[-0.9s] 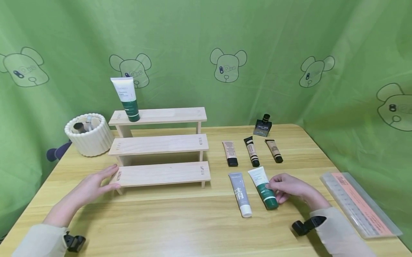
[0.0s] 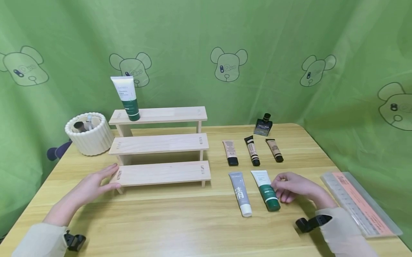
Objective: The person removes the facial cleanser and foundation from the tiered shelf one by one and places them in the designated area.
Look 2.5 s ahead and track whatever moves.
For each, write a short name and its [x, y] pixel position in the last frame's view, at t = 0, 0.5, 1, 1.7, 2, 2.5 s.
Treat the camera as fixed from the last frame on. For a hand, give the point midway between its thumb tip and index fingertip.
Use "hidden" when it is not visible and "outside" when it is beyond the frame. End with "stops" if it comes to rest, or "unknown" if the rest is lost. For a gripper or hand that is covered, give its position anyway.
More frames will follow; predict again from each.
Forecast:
right hand: [281, 186] [279, 156] [245, 133] [193, 110] [177, 103] [148, 86]

